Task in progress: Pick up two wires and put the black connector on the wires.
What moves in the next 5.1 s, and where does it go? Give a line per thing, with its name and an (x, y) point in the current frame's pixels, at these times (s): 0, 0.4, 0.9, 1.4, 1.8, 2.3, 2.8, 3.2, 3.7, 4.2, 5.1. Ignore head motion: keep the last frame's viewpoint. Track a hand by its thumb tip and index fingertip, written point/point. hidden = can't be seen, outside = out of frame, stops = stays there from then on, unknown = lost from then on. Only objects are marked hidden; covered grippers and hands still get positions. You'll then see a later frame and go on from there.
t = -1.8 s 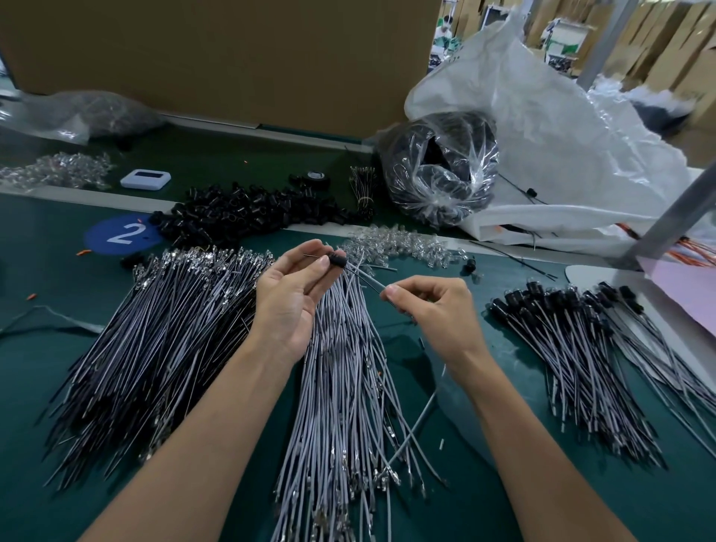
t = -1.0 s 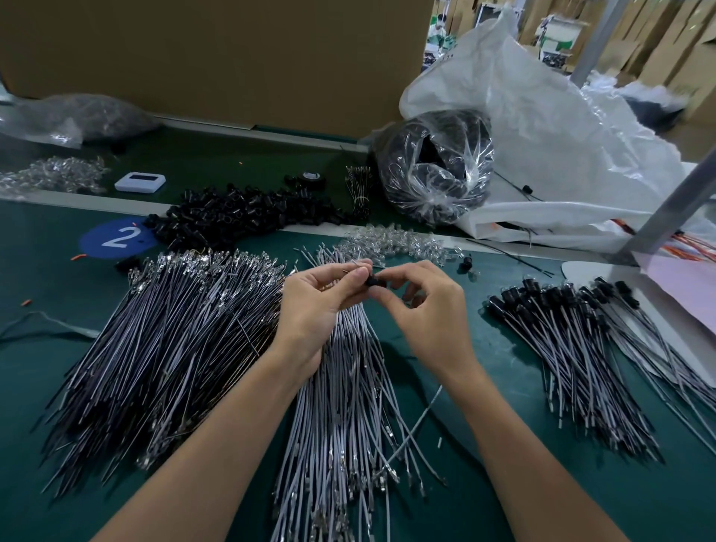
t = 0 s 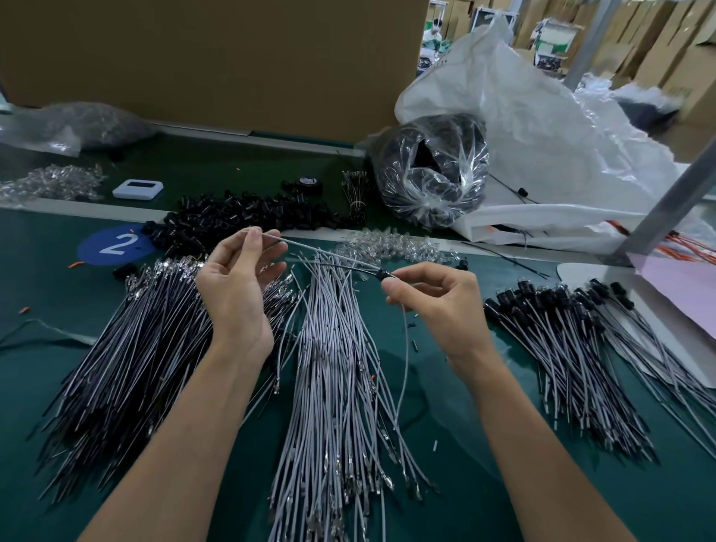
black connector: (383, 275) (423, 254) (517, 226) (369, 273) (367, 283) (359, 280) (358, 280) (357, 279) (358, 279) (356, 279) (369, 272)
grey and black wire pair: (358, 265) (307, 241) (501, 352) (410, 396) (402, 397) (399, 397) (399, 399) (398, 397) (398, 398) (399, 398) (408, 406)
left hand: (256, 233)/(262, 229) (152, 241)/(164, 236) (225, 226)/(253, 223) (370, 284)/(370, 265) (370, 277)/(370, 265) (357, 262)/(352, 258) (355, 259)/(350, 259) (353, 257)/(349, 257) (350, 263)/(351, 256) (351, 264)/(351, 260) (382, 288)/(384, 273)
right hand: (381, 283)/(386, 282) (421, 262)/(426, 259) (510, 232)/(498, 226) (361, 297)/(367, 274) (362, 295)/(357, 297) (359, 296)/(360, 293) (361, 296)/(360, 297) (359, 294)/(359, 294) (362, 295)/(360, 296) (360, 297)/(359, 296) (369, 288)/(367, 287)

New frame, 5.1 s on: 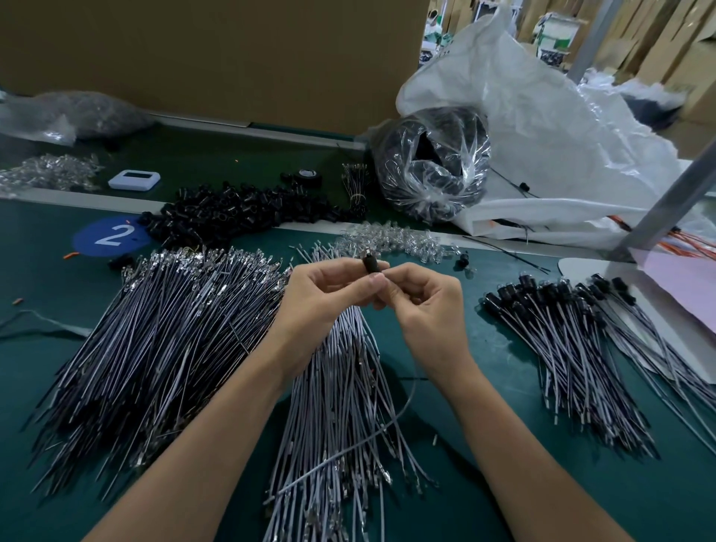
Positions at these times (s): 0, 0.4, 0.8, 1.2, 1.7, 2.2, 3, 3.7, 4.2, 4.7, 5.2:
black connector: (370, 264) (365, 252) (354, 241) (312, 238) (358, 261) (369, 273) (381, 288) (382, 295) (381, 292) (384, 295) (384, 300)
grey and black wire pair: (408, 399) (402, 398) (400, 401) (308, 328) (290, 409) (291, 416) (283, 412) (279, 421) (277, 419) (273, 421) (266, 440)
small clear plastic insert: hidden hidden hidden hidden hidden (403, 255) (392, 288) (392, 294) (388, 289) (393, 292) hidden
left hand: (384, 280)/(385, 265) (375, 267)/(382, 251) (363, 251)/(377, 246) (320, 245)/(316, 242) (357, 272)/(353, 265) (371, 286)/(366, 275) (375, 297)/(377, 283) (375, 304)/(379, 287) (378, 300)/(382, 288) (381, 307)/(383, 288) (382, 313)/(386, 288)
right hand: (370, 281)/(368, 279) (361, 281)/(362, 290) (350, 283)/(350, 291) (442, 272)/(426, 246) (472, 266)/(471, 261) (409, 266)/(398, 258) (397, 291)/(390, 275) (394, 297)/(389, 280) (388, 288)/(383, 277) (394, 290)/(389, 287) (390, 301)/(386, 293)

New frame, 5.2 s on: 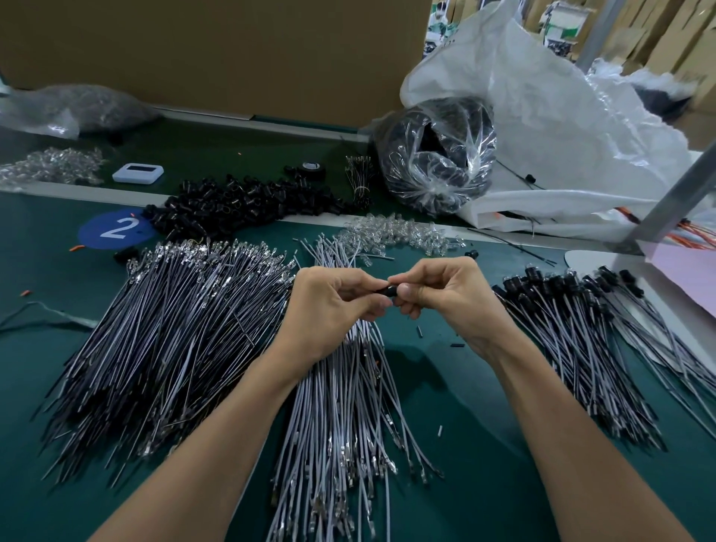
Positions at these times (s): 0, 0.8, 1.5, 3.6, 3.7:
black connector: (388, 292) (397, 279) (405, 269) hidden hidden
grey and black wire pair: (271, 430) (337, 342) (387, 277) (714, 396) (714, 396)
left hand: (386, 304)/(390, 280) (409, 279)/(415, 272) (376, 276)/(388, 275) (306, 221)/(344, 243) (294, 220)/(333, 242)
right hand: (395, 292)/(390, 284) (371, 304)/(371, 312) (404, 275)/(399, 266) (683, 249)/(691, 256) (622, 266)/(625, 267)

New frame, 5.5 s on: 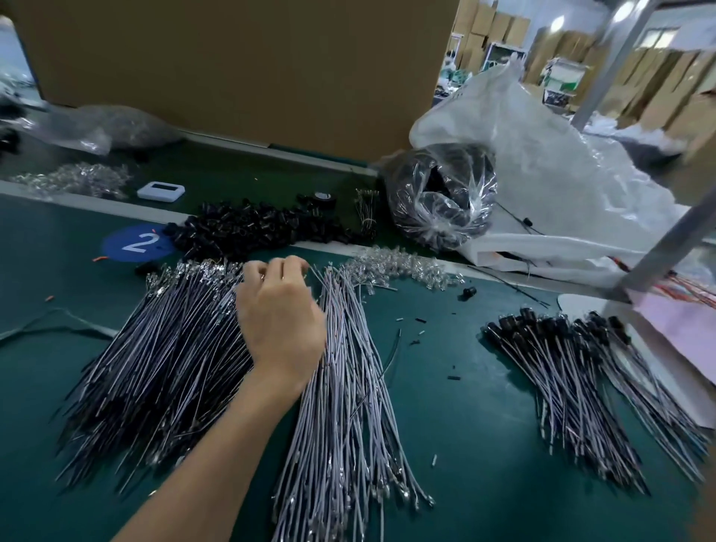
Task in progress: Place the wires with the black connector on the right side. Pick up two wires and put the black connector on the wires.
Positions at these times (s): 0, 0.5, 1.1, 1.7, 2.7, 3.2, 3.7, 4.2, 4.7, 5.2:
grey and black wire pair: hidden (467, 279) (430, 350) (432, 358) (482, 404) (467, 382) (469, 382) (477, 390) (493, 390) (496, 387)
left hand: (308, 288)/(303, 264) (285, 288)/(289, 269) (381, 306)/(397, 288) (370, 283)/(379, 311) (372, 290)/(376, 279) (274, 245)/(275, 239) (272, 242)/(282, 246) (357, 278)/(356, 270) (372, 302)/(376, 267) (372, 305)/(375, 281)

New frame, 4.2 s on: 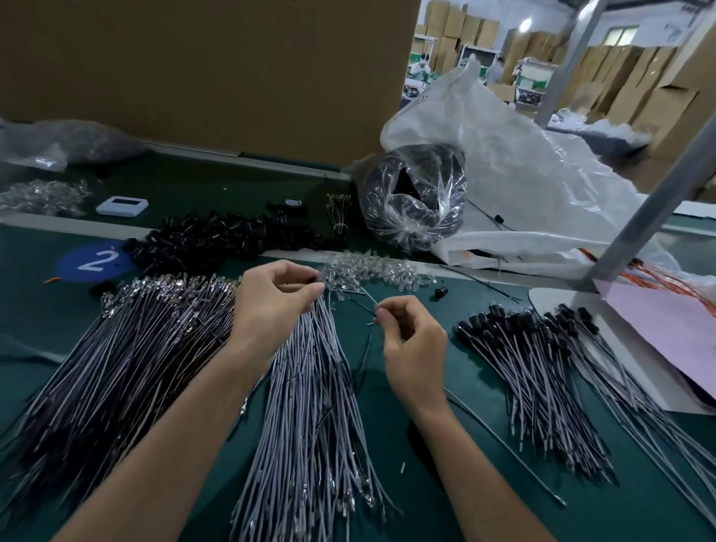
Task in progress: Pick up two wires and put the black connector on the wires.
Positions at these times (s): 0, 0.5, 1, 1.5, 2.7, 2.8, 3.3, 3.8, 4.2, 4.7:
grey and black wire pair: (446, 391) (462, 390) (464, 386) (455, 384) (468, 418) (470, 418) (473, 418) (479, 435) (459, 385) (472, 421)
black connector: hidden (334, 299) (330, 299) (348, 315) (323, 289) (329, 291) (337, 296) (348, 302) (353, 307) (361, 313)
left hand: (322, 284)/(319, 277) (338, 308)/(341, 272) (338, 312)/(338, 287) (350, 326)/(357, 302) (312, 289)/(310, 281) (315, 290)/(314, 283) (326, 296)/(326, 288) (338, 300)/(336, 290) (343, 304)/(343, 293) (351, 310)/(353, 301)
right hand: (380, 311)/(375, 314) (387, 305)/(384, 305) (391, 306)/(387, 303) (377, 313)/(373, 311) (372, 316)/(370, 319) (372, 316)/(370, 319) (373, 316)/(372, 320) (372, 312)/(369, 319) (372, 318)/(374, 319) (366, 322)/(369, 316)

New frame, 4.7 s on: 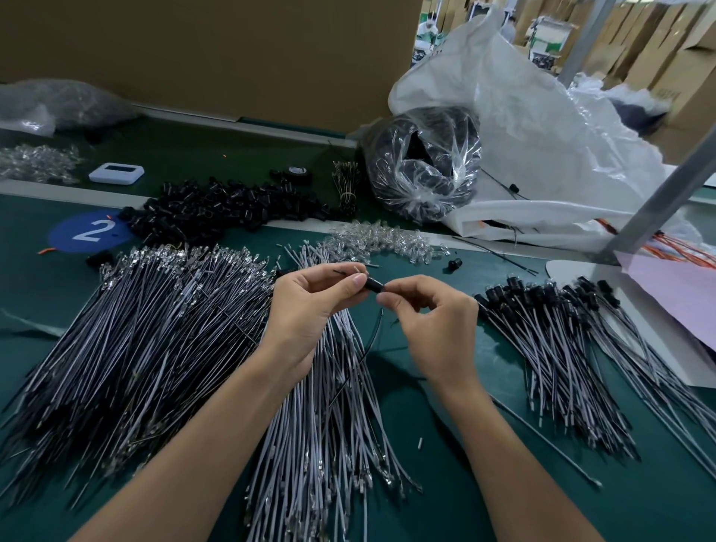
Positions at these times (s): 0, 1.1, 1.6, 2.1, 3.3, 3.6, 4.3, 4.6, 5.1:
grey and black wire pair: (491, 397) (365, 271) (357, 274) (356, 234) (407, 414) stops
black connector: (374, 285) (393, 286) (388, 291) (473, 244) (377, 276) (366, 288) (366, 286) stops
left hand: (364, 281)/(365, 271) (300, 245)/(302, 242) (270, 237)/(274, 237) (167, 217)/(194, 213) (387, 284)/(383, 271) (351, 253)/(358, 244) (348, 266)/(353, 253) (352, 271)/(353, 259) (354, 269)/(354, 259)
right hand: (378, 295)/(382, 288) (385, 293)/(394, 283) (382, 298)/(388, 293) (474, 253)/(474, 243) (366, 304)/(366, 309) (358, 309)/(368, 313) (368, 302)/(370, 303) (374, 292)/(374, 298) (372, 296)/(367, 300)

